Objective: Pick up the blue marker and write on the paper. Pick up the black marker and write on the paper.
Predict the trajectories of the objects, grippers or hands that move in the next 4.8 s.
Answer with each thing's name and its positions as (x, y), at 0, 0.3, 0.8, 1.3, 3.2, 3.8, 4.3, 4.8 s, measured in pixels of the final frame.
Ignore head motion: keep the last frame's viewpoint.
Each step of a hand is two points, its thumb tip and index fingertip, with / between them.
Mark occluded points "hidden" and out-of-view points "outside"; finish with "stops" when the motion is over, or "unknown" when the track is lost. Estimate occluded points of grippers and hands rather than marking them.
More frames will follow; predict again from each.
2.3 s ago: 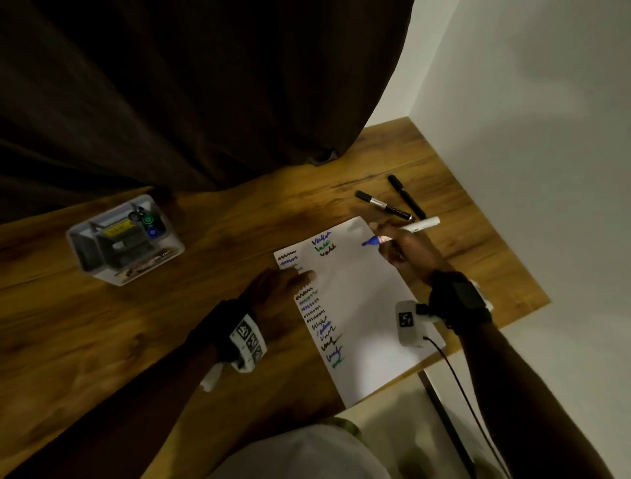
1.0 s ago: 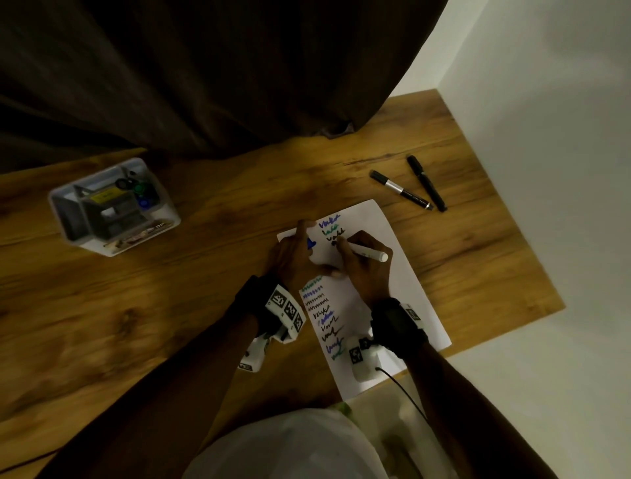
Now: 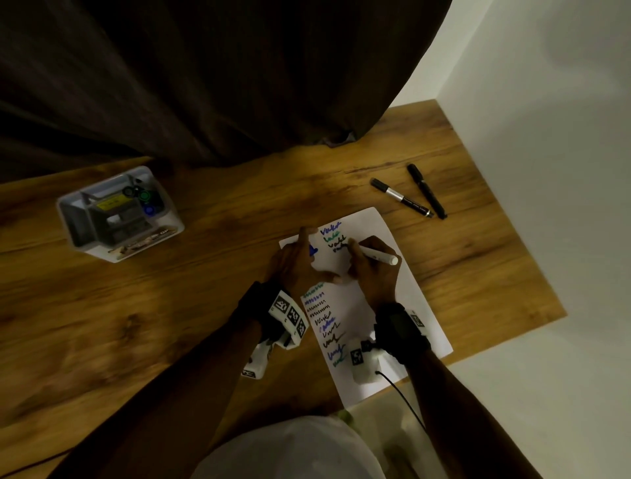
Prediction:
white marker with blue cap: (374, 254) (379, 251) (349, 236) (318, 242) (132, 194) (141, 185) stops
black marker with silver band: (400, 198) (400, 198) (400, 198) (400, 198) (400, 198) (400, 198) (394, 199) (350, 225)
left hand: (344, 279)/(317, 231) (344, 280)/(318, 231) (285, 220)/(302, 254) (275, 222)/(303, 262) unknown
right hand: (353, 239)/(352, 250) (359, 238)/(356, 249) (321, 239)/(327, 241) (291, 246)/(295, 249) (145, 194)/(119, 150) unknown

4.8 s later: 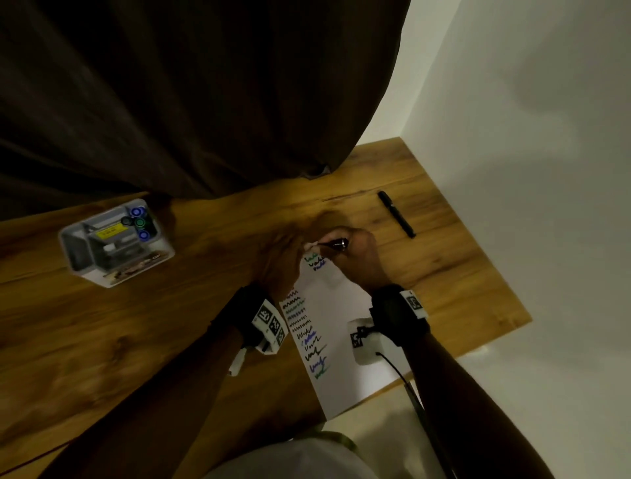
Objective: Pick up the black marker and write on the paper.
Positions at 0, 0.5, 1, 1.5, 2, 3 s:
black marker with silver band: (325, 244) (350, 263) (364, 257) (344, 276) (339, 279) (348, 274)
left hand: (304, 250)/(302, 250) (325, 280)/(322, 282) (317, 291)/(297, 275) (326, 298)/(297, 272) stops
right hand: (316, 246)/(321, 246) (322, 247)/(317, 263) (341, 249)/(341, 252) (322, 269)/(324, 279) (319, 273)/(323, 281) (327, 268)/(329, 277)

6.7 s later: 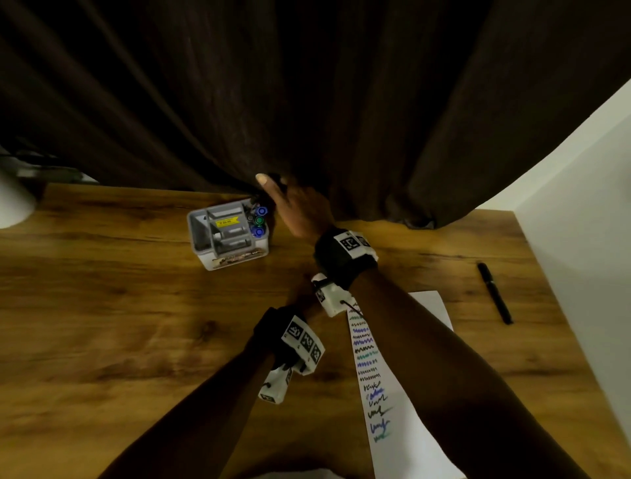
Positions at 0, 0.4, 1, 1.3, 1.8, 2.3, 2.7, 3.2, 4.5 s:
all-black marker: (494, 292) (494, 292) (471, 281) (424, 301) (438, 321) (481, 330) (424, 355) (429, 349) (434, 343)
right hand: (266, 178)/(276, 186) (426, 268)/(437, 265) (453, 295)/(466, 299) (413, 301)/(422, 304) (413, 304)/(408, 326) (460, 314)/(456, 324) (410, 345)/(414, 343) (411, 333)/(411, 342) (418, 325)/(415, 343)

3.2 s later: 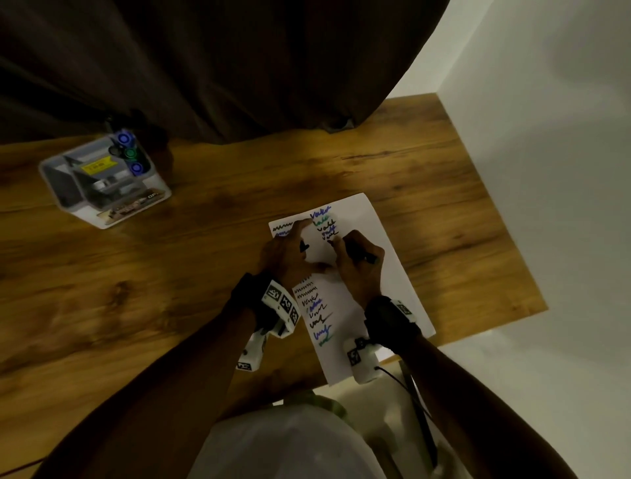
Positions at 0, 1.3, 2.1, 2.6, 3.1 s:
all-black marker: (357, 251) (361, 244) (367, 233) (339, 231) (315, 233)
left hand: (334, 267)/(312, 221) (337, 271)/(312, 221) (338, 270)/(311, 223) (319, 259)/(301, 230) (295, 238)/(292, 224)
right hand: (339, 240)/(339, 248) (344, 231)/(345, 249) (344, 224)/(341, 236) (308, 235)/(306, 237) (291, 241)/(290, 243)

